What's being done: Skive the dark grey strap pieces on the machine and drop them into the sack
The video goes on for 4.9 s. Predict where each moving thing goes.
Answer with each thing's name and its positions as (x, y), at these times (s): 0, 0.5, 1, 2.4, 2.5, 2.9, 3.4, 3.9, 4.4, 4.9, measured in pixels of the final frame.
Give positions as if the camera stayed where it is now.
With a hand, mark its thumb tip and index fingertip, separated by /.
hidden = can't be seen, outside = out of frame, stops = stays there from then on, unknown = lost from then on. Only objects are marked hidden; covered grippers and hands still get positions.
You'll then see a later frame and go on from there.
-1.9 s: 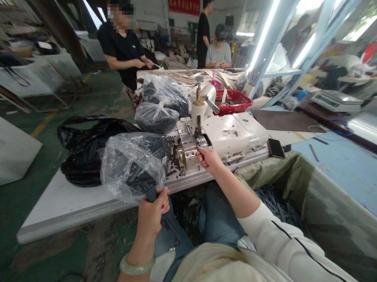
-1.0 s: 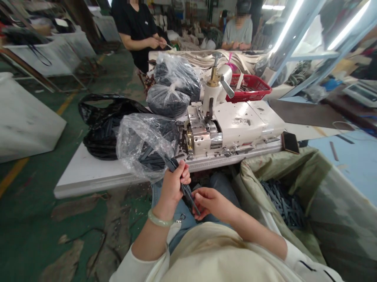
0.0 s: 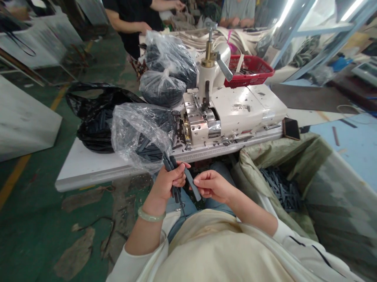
bundle of dark grey strap pieces: (174, 177) (176, 173) (168, 172) (161, 171) (146, 170) (176, 174) (177, 173) (166, 171) (166, 171) (178, 171)
dark grey strap piece: (193, 184) (195, 178) (207, 127) hidden hidden hidden hidden hidden hidden hidden
dark grey strap piece: hidden hidden hidden (188, 185) (192, 180) (199, 182) (200, 181) (207, 125) (213, 120) hidden
left hand: (187, 165)/(188, 167) (190, 161)/(183, 168) (179, 159)/(179, 165) (154, 151)/(160, 160) (150, 152)/(154, 159) (192, 167)/(192, 171) (191, 166)/(193, 168) (181, 162)/(182, 159) (179, 161)/(181, 159) (192, 163)/(195, 160)
right hand: (195, 182)/(193, 188) (194, 171)/(194, 184) (206, 129)/(207, 137) (189, 193)/(192, 203) (195, 186)/(196, 199) (204, 173)/(194, 194) (200, 175)/(194, 185) (207, 123)/(208, 132) (215, 117)/(215, 125) unknown

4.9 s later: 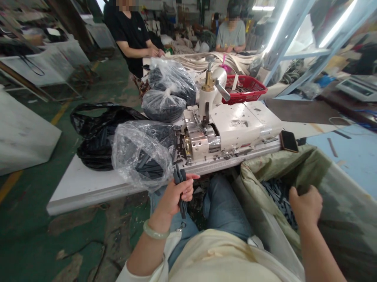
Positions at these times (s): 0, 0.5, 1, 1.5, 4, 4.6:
bundle of dark grey strap pieces: (181, 190) (193, 204) (197, 198) (186, 195) (208, 202) (173, 208)
dark grey strap piece: hidden hidden (204, 189) (212, 177) hidden hidden
left hand: (195, 181)/(198, 178) (207, 198)/(204, 198) (210, 194)/(210, 194) (199, 186)/(204, 190) (218, 206)/(215, 208) (187, 194)/(191, 197)

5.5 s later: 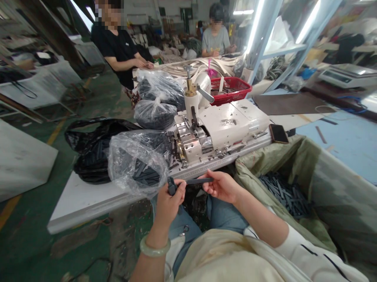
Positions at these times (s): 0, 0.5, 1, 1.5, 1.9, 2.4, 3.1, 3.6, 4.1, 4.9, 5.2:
bundle of dark grey strap pieces: (173, 190) (171, 191) (170, 191) (167, 189) (160, 191) (163, 191) (192, 203) (184, 202) (180, 198) (167, 190) (167, 190)
dark grey strap piece: (199, 181) (193, 186) (200, 187) (188, 178) (198, 141) (233, 138) hidden hidden hidden hidden hidden
dark grey strap piece: hidden hidden hidden hidden hidden hidden (195, 187) (203, 177) (199, 191) (199, 146) (200, 138)
left hand: (186, 183)/(186, 186) (186, 185)/(188, 178) (185, 184)/(188, 181) (180, 182)/(182, 178) (173, 182)/(175, 181) (176, 182)/(178, 181) (207, 201)/(207, 202) (195, 191)/(201, 193) (191, 182)/(186, 188) (179, 179)/(179, 183) (179, 179)/(178, 183)
right hand: (208, 170)/(200, 179) (202, 185)/(198, 181) (211, 172)/(200, 182) (195, 172)/(197, 181) (197, 141)/(201, 148) (233, 139)/(230, 147) (192, 189)/(193, 194) (208, 169)/(205, 171) (206, 197)/(200, 195) (198, 145)/(201, 154) (200, 136)/(201, 143)

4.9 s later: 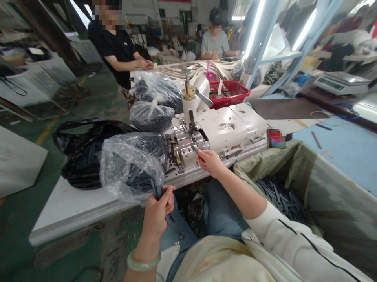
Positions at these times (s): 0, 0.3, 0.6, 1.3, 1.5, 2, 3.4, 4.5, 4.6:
bundle of dark grey strap pieces: (162, 198) (162, 199) (164, 197) (198, 214) (190, 215) (193, 205) hidden (182, 226) (181, 226)
dark grey strap piece: (196, 151) (198, 143) (240, 144) hidden hidden hidden hidden hidden hidden
dark grey strap piece: hidden hidden hidden hidden (198, 195) (202, 193) (214, 172) (198, 199) (198, 199)
left hand: (175, 187)/(175, 190) (175, 187)/(174, 190) (178, 187)/(178, 189) (215, 205)/(207, 209) (203, 202)/(201, 208) (209, 197)/(203, 200) unknown
right hand: (195, 150)/(198, 160) (198, 141)/(199, 149) (237, 145)/(229, 152) (196, 194)/(192, 201) (201, 180)/(194, 190) (203, 182)/(203, 195) (215, 168)/(210, 175) (191, 194)/(198, 199) (192, 193)/(199, 199)

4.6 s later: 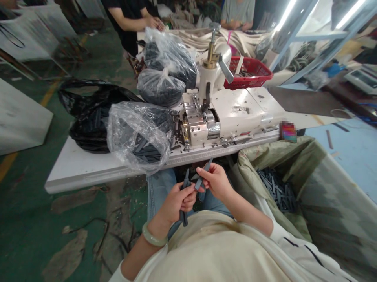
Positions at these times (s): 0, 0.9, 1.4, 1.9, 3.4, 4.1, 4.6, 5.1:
bundle of dark grey strap pieces: (185, 196) (180, 188) (180, 186) (195, 186) (186, 188) (186, 191) (180, 188) (180, 188)
dark grey strap piece: (203, 175) (205, 128) (211, 122) hidden hidden hidden hidden hidden
dark grey strap piece: hidden hidden hidden hidden (211, 170) (210, 171) (206, 126) (223, 122)
left hand: (197, 185)/(199, 192) (192, 179)/(191, 188) (192, 178)/(191, 187) (208, 183)/(211, 185) (201, 182)/(197, 187) (203, 185)/(201, 188) (195, 179)/(195, 185) (194, 180)/(194, 185)
right hand: (198, 169)/(203, 175) (202, 123)/(203, 132) (211, 119)/(211, 125) (257, 165)/(258, 163) (209, 177)/(204, 174) (211, 173)/(205, 175) (205, 124)/(207, 133) (220, 119)/(221, 126)

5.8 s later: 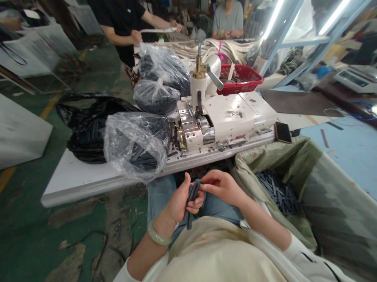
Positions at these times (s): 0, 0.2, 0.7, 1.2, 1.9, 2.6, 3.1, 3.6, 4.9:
bundle of dark grey strap pieces: (191, 202) (186, 206) (182, 197) (177, 190) (173, 187) (166, 189) (163, 187) (161, 186) (177, 206)
dark grey strap piece: (196, 190) (190, 193) (201, 177) (203, 179) (197, 179) (196, 179) (197, 172) (200, 131) hidden
left hand: (190, 172)/(204, 194) (188, 176)/(195, 197) (193, 180)/(199, 189) (191, 179)/(188, 185) (184, 178)/(180, 184) (175, 174)/(178, 182) (172, 176)/(175, 183) (171, 176)/(172, 184) (178, 176)/(194, 192)
right hand: (204, 185)/(203, 181) (190, 188)/(195, 190) (216, 164)/(216, 168) (220, 178)/(217, 176) (219, 169)/(210, 166) (196, 176)/(191, 185) (195, 166)/(195, 170) (199, 129)/(201, 136) (200, 168)/(200, 170)

